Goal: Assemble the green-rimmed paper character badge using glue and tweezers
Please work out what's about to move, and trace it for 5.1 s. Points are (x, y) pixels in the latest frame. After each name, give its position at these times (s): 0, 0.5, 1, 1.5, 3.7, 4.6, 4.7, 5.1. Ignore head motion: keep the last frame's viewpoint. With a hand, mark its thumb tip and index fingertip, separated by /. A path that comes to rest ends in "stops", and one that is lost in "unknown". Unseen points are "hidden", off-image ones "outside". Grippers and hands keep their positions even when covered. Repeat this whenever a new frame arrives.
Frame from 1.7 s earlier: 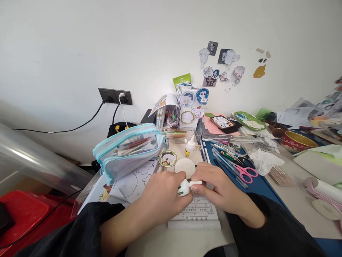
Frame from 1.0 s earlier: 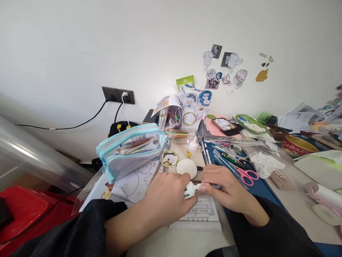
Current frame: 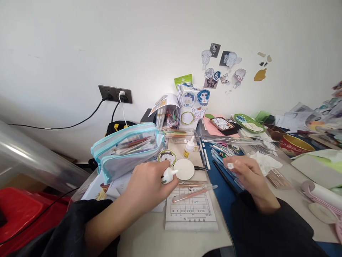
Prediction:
white and green glue tube: (168, 176) (170, 180) (171, 182) (169, 193) (180, 171) (180, 176) (180, 176) (182, 182)
small white glue cap: (230, 166) (214, 176) (213, 182) (217, 159) hidden hidden hidden hidden
left hand: (170, 173)/(163, 181) (173, 176)/(166, 184) (174, 178)/(169, 185) (175, 184)/(170, 194) (189, 168)/(194, 167) (185, 147)/(195, 178) (187, 149)/(198, 180) (195, 166)/(206, 181)
right hand: (235, 161)/(237, 181) (215, 177)/(212, 186) (213, 187)/(204, 186) (214, 159)/(214, 161) (169, 178)/(172, 174) (170, 182)/(170, 191) (170, 186)/(170, 193) (169, 186)/(160, 173)

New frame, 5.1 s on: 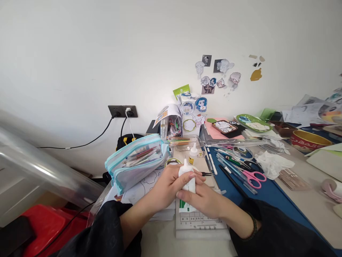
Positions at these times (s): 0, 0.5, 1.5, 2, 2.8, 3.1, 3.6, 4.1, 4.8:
white and green glue tube: (187, 188) (188, 187) (226, 141) (232, 147) (227, 111) (213, 127) (213, 137) (219, 134) (216, 136)
green-rimmed character badge with white back: hidden hidden (191, 175) (197, 175) (185, 175) (180, 173) (178, 174) (180, 174) (181, 174)
left hand: (197, 171)/(209, 186) (197, 174)/(209, 186) (195, 188)/(195, 168) (206, 187)/(201, 156) (194, 178)/(196, 163) (189, 178)/(187, 158) (188, 181)/(182, 157) (192, 183)/(183, 156) (193, 182)/(185, 162)
right hand: (175, 192)/(167, 180) (175, 196)/(166, 180) (223, 142)/(229, 146) (226, 145)/(227, 145) (219, 84)/(227, 115) (201, 93)/(218, 124) (227, 84)/(221, 140) (247, 100)/(215, 147) (241, 104)/(211, 148)

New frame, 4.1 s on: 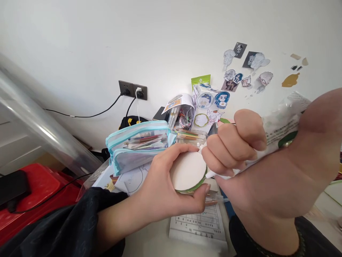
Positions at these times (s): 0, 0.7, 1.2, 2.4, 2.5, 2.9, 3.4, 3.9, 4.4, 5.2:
white and green glue tube: (269, 136) (259, 138) hidden (261, 131) (262, 130) (260, 127) (260, 126) (258, 126) (256, 124) (254, 125)
green-rimmed character badge with white back: (188, 171) (189, 171) (189, 169) (192, 172) (192, 172) (191, 174) (191, 176) stops
left hand: (204, 186)/(200, 152) (205, 186)/(200, 159) (200, 187)/(197, 161) (205, 185)/(201, 156) (206, 186)/(202, 156) (206, 186)/(202, 158) stops
right hand: (334, 94)/(272, 152) (320, 99)/(260, 153) unknown

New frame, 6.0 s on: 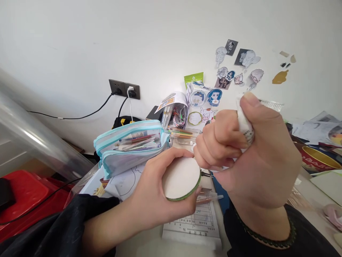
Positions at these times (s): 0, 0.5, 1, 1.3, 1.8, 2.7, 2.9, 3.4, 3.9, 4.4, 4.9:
white and green glue tube: hidden hidden outside (227, 182) hidden hidden hidden hidden hidden hidden hidden
green-rimmed character badge with white back: (182, 178) (172, 166) (160, 146) (173, 163) (217, 127) hidden hidden hidden hidden hidden hidden
left hand: (196, 187)/(194, 159) (186, 165)/(187, 152) (165, 135)/(176, 141) (186, 154)/(190, 161) (277, 138)/(233, 140) unknown

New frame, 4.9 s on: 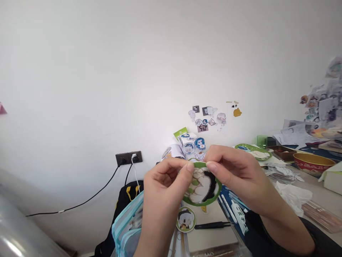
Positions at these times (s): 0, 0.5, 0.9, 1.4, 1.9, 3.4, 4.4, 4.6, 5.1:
green-rimmed character badge with white back: (201, 183) (199, 188) (201, 186) (201, 190) (202, 181) (199, 166) (191, 176) (192, 175) (191, 178)
left hand: (195, 163)/(196, 172) (200, 165)/(199, 174) (201, 165)/(200, 174) (200, 166)/(200, 175) (195, 162)/(196, 170) (192, 179)/(206, 181) (184, 160)/(183, 163) (180, 158)/(185, 165) (184, 158)/(185, 165)
right hand: (207, 164)/(217, 180) (209, 161)/(228, 181) (205, 168)/(224, 183) (206, 168)/(228, 182) (211, 166)/(230, 182) (212, 172)/(213, 174) (202, 159)/(212, 176) (204, 160)/(210, 175) (203, 163)/(213, 179)

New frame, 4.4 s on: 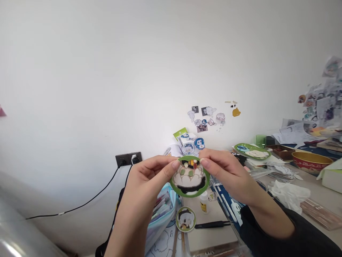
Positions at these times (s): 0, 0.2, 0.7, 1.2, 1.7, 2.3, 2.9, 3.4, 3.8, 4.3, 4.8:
green-rimmed character badge with white back: (190, 176) (191, 175) (190, 178) (181, 157) (183, 159) (186, 162) (185, 162) (193, 176) (198, 184) (198, 185) (197, 189)
left hand: (183, 160)/(182, 163) (179, 158)/(184, 165) (183, 158)/(184, 165) (175, 164)/(185, 165) (182, 169)/(192, 167) (181, 171)/(192, 171) (180, 175)/(194, 174) (194, 175)/(196, 174) (200, 177)/(197, 175) (202, 176)/(199, 174) (203, 182)/(199, 181)
right hand: (200, 159)/(210, 176) (202, 160)/(209, 175) (201, 163)/(211, 179) (200, 160)/(196, 153) (200, 164)/(196, 164) (201, 162)/(203, 154) (206, 164)/(203, 168) (212, 159)/(214, 173) (204, 160)/(218, 177) (203, 160)/(219, 176) (202, 163)/(218, 179)

